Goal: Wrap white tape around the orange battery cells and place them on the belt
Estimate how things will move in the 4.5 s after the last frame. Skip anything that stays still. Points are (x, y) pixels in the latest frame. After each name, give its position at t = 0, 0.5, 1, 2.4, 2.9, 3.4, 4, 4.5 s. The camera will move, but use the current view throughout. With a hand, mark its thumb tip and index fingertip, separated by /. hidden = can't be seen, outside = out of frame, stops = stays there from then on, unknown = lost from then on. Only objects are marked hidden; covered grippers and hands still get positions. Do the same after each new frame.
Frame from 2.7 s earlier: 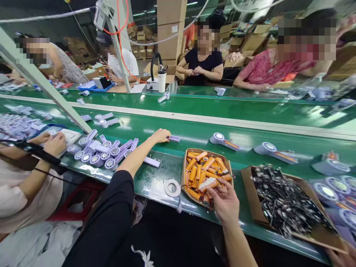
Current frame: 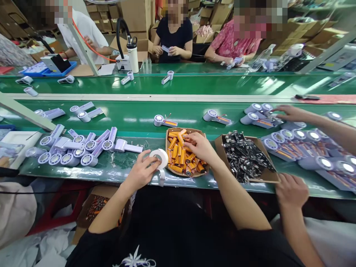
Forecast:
white tape roll: (159, 159) (164, 161) (165, 161) (169, 161) (164, 165) (169, 167) (152, 165) (149, 165)
orange battery cell: hidden (185, 137) (191, 141) (190, 151) (187, 153) (193, 158) (210, 151) (196, 154)
left hand: (154, 167)/(160, 163) (162, 169)/(165, 164) (162, 169)/(166, 164) (177, 170)/(172, 162) (163, 172)/(165, 166) (172, 177)/(172, 168) (151, 176)/(158, 171) (127, 150)/(128, 146)
right hand: (186, 142)/(184, 138) (178, 140)/(180, 140) (193, 142)/(191, 135) (185, 153)/(192, 143) (185, 156)/(194, 149) (190, 160)/(203, 156) (201, 152)/(216, 145) (186, 161)/(196, 152)

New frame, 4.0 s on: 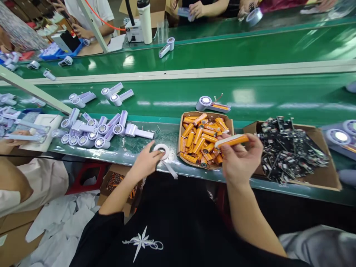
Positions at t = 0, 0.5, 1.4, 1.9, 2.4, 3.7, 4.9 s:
white tape roll: (161, 152) (159, 151) (159, 151) (159, 151) (159, 151) (152, 147) (185, 151)
orange battery cell: (234, 141) (216, 142) (205, 148) (182, 102) hidden (218, 108) (218, 108)
lavender fan housing: (137, 132) (138, 132) (158, 106) (160, 106) (165, 108) (209, 104) (209, 104)
left hand: (160, 162)/(167, 158) (136, 135)/(138, 130) (156, 107)/(158, 106) (160, 98)/(160, 99) (166, 98)/(165, 100) (150, 155)/(153, 152) (185, 157)/(187, 151)
right hand: (222, 141)/(245, 134) (201, 151)/(214, 141) (196, 152)/(204, 143) (176, 110)/(181, 94) (165, 113)/(166, 108) (201, 148)/(194, 145) (212, 148)/(215, 144)

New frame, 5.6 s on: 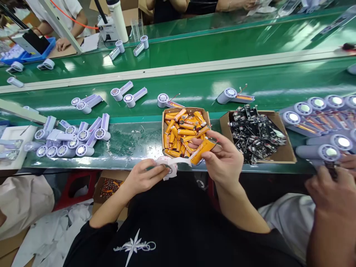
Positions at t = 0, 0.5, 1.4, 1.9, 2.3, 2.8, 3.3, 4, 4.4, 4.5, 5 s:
white tape roll: (166, 167) (167, 165) (176, 168) (145, 154) stops
orange battery cell: (201, 151) (189, 156) (203, 145) (193, 155) (179, 162) (178, 171) (180, 169) (183, 171) (179, 163) stops
left hand: (160, 172)/(168, 170) (162, 170)/(169, 168) (173, 174)/(180, 171) (146, 162)/(147, 156) (179, 179)/(172, 154) (176, 171)/(182, 165) (176, 171)/(183, 165) (178, 177)/(187, 166) (175, 180)/(180, 161) (178, 177)/(176, 160) (176, 174)/(178, 166)
right hand: (198, 154)/(205, 135) (187, 158)/(192, 145) (206, 143)/(211, 136) (197, 154)/(197, 143) (179, 168)/(186, 157) (177, 178)/(184, 169) (180, 177)/(185, 167) (184, 177)/(192, 165) (185, 166)/(191, 156) (183, 163)/(189, 154) (183, 158)/(189, 155)

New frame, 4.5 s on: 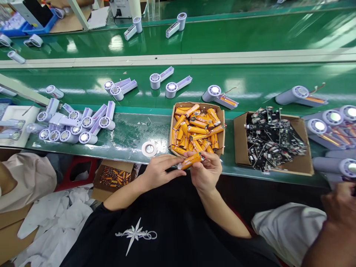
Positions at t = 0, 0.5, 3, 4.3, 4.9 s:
lavender fan housing: (160, 77) (160, 77) (160, 77) (160, 77) (211, 67)
lavender fan housing: (122, 90) (122, 90) (122, 90) (140, 110) (126, 119)
lavender fan housing: (116, 85) (116, 85) (116, 85) (131, 106) (114, 119)
left hand: (185, 176)/(184, 159) (183, 173)/(186, 166) (123, 168)/(122, 163) (140, 120)/(133, 109) (209, 92)/(207, 73)

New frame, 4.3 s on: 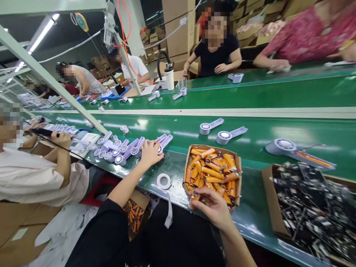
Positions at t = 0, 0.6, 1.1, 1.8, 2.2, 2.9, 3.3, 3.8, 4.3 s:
white tape roll: (164, 181) (164, 181) (164, 181) (162, 178) (167, 165) (181, 190) (164, 183) (165, 187) (165, 187)
orange battery cell: (195, 199) (200, 203) (188, 200) (184, 187) (187, 189) (186, 193) (223, 176) (199, 139) (185, 118)
lavender fan housing: (230, 135) (230, 135) (195, 131) (170, 156) (170, 156) (170, 156) (170, 156) (172, 147) (183, 131)
lavender fan housing: (210, 126) (220, 124) (184, 129) (164, 144) stops
lavender fan housing: (162, 145) (150, 150) stops
lavender fan housing: (156, 142) (143, 148) stops
left hand: (162, 153)/(159, 144) (227, 141)/(225, 125) (192, 143)/(190, 135) (158, 184)/(160, 180) (156, 172)/(166, 171) (173, 195)/(181, 193) (164, 192)/(165, 185) (174, 149)/(175, 150) (185, 136)/(187, 135)
right hand: (192, 202)/(194, 193) (189, 199)/(190, 191) (190, 199)/(192, 191) (192, 193)/(196, 185) (198, 190)/(203, 182) (193, 190)/(200, 182) (238, 178)/(253, 174) unknown

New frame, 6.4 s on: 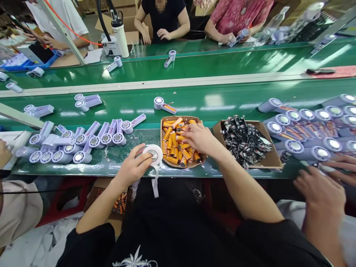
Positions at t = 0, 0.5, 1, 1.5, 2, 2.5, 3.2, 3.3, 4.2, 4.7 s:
white tape roll: (152, 155) (154, 156) (157, 156) (158, 157) (162, 158) (165, 162) (163, 176) (151, 168) (139, 161) (139, 161)
orange battery cell: hidden (194, 136) (193, 127) (188, 127) (184, 138) (179, 153) (216, 128) (221, 127) (171, 98) (156, 114)
lavender fan housing: (132, 124) (132, 124) (132, 124) (132, 124) (132, 124) (132, 124) (132, 124) (132, 124) (150, 112) (150, 111)
left hand: (149, 163)/(151, 161) (151, 165)/(153, 162) (153, 164)/(156, 160) (156, 166)/(157, 161) (158, 165)/(160, 163) (159, 169)/(163, 168) (157, 177)/(158, 173) (150, 175)/(151, 172) (148, 114)/(149, 113) (153, 108)/(153, 109)
right hand: (182, 138)/(180, 135) (191, 140)/(192, 134) (186, 125)/(186, 119) (180, 126)/(182, 116) unknown

